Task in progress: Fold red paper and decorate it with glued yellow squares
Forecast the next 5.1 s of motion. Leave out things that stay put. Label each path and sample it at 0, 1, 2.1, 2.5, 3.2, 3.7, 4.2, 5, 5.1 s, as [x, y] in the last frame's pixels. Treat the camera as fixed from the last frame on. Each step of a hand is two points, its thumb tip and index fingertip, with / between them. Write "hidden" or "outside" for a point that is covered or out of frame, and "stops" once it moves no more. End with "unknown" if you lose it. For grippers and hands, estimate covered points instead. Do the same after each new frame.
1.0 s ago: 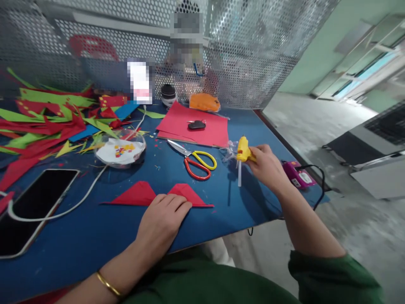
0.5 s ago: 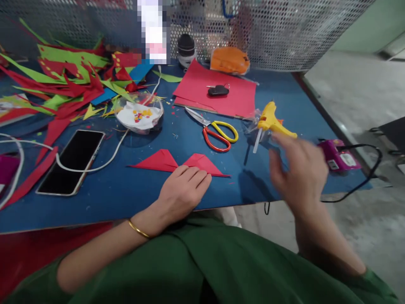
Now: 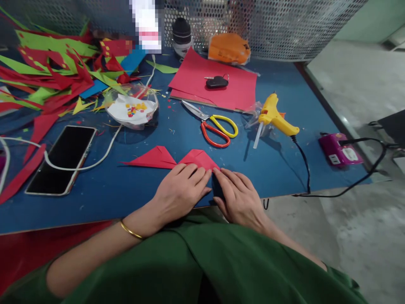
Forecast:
yellow hot glue gun: [273, 114] [273, 114] [311, 131] [169, 174] [124, 194] [121, 193] [117, 193] stops
folded red paper with two peaks: [177, 162] [176, 161] [179, 165] [166, 161] [161, 169] [160, 169] [156, 171] stops
left hand: [210, 186]/[211, 171] [207, 190]/[204, 174] [143, 167]/[145, 168] [126, 169]/[130, 171] [120, 192]/[126, 184] stops
right hand: [214, 195]/[214, 171] [208, 200]/[215, 171] [283, 140]/[280, 136] [169, 185]/[172, 181] [149, 200]/[156, 196] [144, 201]/[157, 200] [147, 200]/[158, 199] [152, 198]/[163, 201] [153, 198]/[164, 201]

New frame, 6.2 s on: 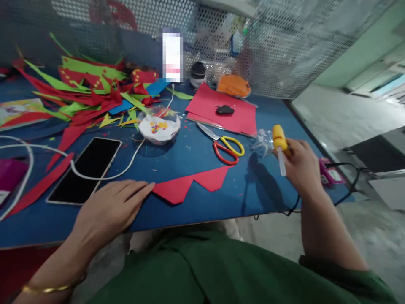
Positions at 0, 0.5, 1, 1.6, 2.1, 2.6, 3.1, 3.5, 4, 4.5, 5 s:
yellow hot glue gun: [280, 139] [265, 141] [269, 145] stops
folded red paper with two peaks: [192, 181] [193, 186] [203, 183] [206, 198] [213, 192] [220, 191] [222, 191] [213, 160] [193, 151] [178, 153] [176, 156]
left hand: [142, 198]/[155, 189] [153, 189]/[150, 192] [156, 193]/[150, 196] [156, 221]/[166, 224] [168, 204]/[173, 215] [175, 193]/[178, 209] [164, 188]/[167, 196] [175, 160]/[173, 168] [197, 152]/[191, 156] [189, 152]/[188, 160] [195, 154]/[193, 161]

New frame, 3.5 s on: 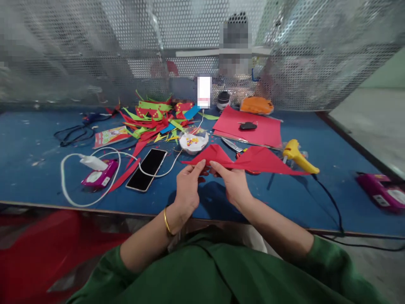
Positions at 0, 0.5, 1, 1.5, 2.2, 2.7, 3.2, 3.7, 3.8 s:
folded red paper with two peaks: [235, 162] [220, 156] [209, 157] [207, 159] [215, 155] [229, 156] stops
left hand: [207, 160]/[205, 167] [223, 156]/[218, 161] [217, 156]/[216, 163] [221, 158]/[220, 164] [219, 157]/[218, 164] [214, 154]/[211, 160] [198, 152]/[199, 160] [195, 153]/[195, 161] [196, 154]/[195, 161]
right hand: [213, 161]/[216, 164] [229, 154]/[228, 161] [234, 154]/[234, 162] [226, 158]/[228, 164] [229, 157]/[231, 164] [230, 158]/[231, 163] [232, 157]/[234, 163] stops

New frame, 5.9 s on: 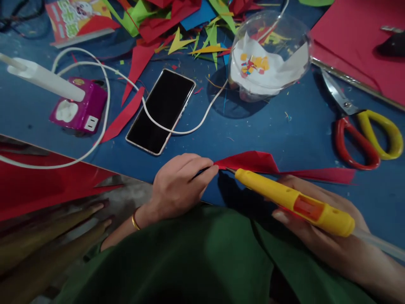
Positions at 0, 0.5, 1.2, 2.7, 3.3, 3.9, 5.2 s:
yellow hot glue gun: [294, 202] [278, 200] [267, 198] [278, 202] [272, 201] [323, 217] outside
folded red paper with two peaks: [275, 169] [273, 171] [271, 170] [272, 171] [272, 171] [272, 167] [289, 158]
left hand: [211, 169]/[217, 171] [210, 173]/[218, 169] [209, 170]/[219, 169] [208, 170]/[219, 169] [209, 171]/[218, 169] [214, 171]/[215, 170] [236, 193]/[241, 168]
right hand: [271, 206]/[278, 206] [257, 204]/[265, 202] [249, 203]/[264, 200] [257, 201]/[272, 201] [252, 206]/[272, 203] [286, 217]/[294, 211] outside

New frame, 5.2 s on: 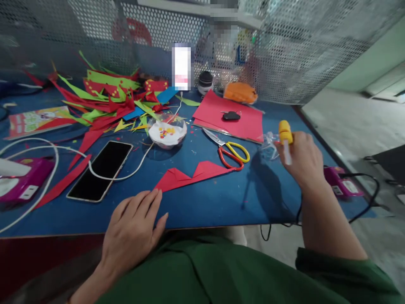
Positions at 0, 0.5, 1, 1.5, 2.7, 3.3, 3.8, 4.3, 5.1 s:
yellow hot glue gun: [285, 135] [276, 144] stops
folded red paper with two peaks: [192, 177] [191, 180] [190, 182] [189, 182] [189, 180] [178, 170] [160, 122] [178, 138] [174, 139]
left hand: [164, 212]/[164, 193] [168, 213]/[167, 193] [167, 217]/[165, 196] [163, 217]/[155, 198] [168, 211]/[164, 193] [200, 161]/[200, 166] [187, 120]/[185, 134] [202, 141]/[199, 145] [203, 140]/[200, 145]
right hand: [277, 142]/[285, 140] [277, 146]/[291, 140] [176, 214]/[168, 194] [176, 214]/[169, 194] [200, 193]/[190, 180] [212, 168]/[206, 164] [213, 130]/[208, 135] [202, 144]/[204, 147] [203, 142]/[204, 145]

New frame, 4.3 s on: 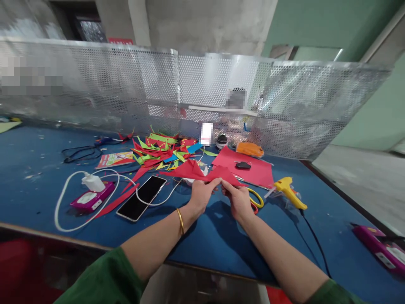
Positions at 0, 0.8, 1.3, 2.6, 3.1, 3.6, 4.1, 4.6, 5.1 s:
folded red paper with two peaks: [206, 175] [203, 175] [205, 175] [234, 168] [239, 168] [242, 167] [218, 164] [220, 172] [210, 175]
left hand: [222, 178]/[220, 182] [223, 178]/[220, 182] [223, 177]/[219, 182] [188, 157]/[189, 163] [206, 160]/[201, 161] [184, 151]/[189, 164] [216, 167]/[214, 177] [222, 173]/[220, 181] [222, 176]/[220, 183]
right hand: [222, 180]/[224, 184] [223, 179]/[224, 183] [226, 178]/[226, 183] [240, 172]/[242, 179] [241, 171]/[245, 177] [247, 168]/[251, 176] [236, 172]/[240, 179] [232, 175]/[233, 180] [231, 176]/[232, 181]

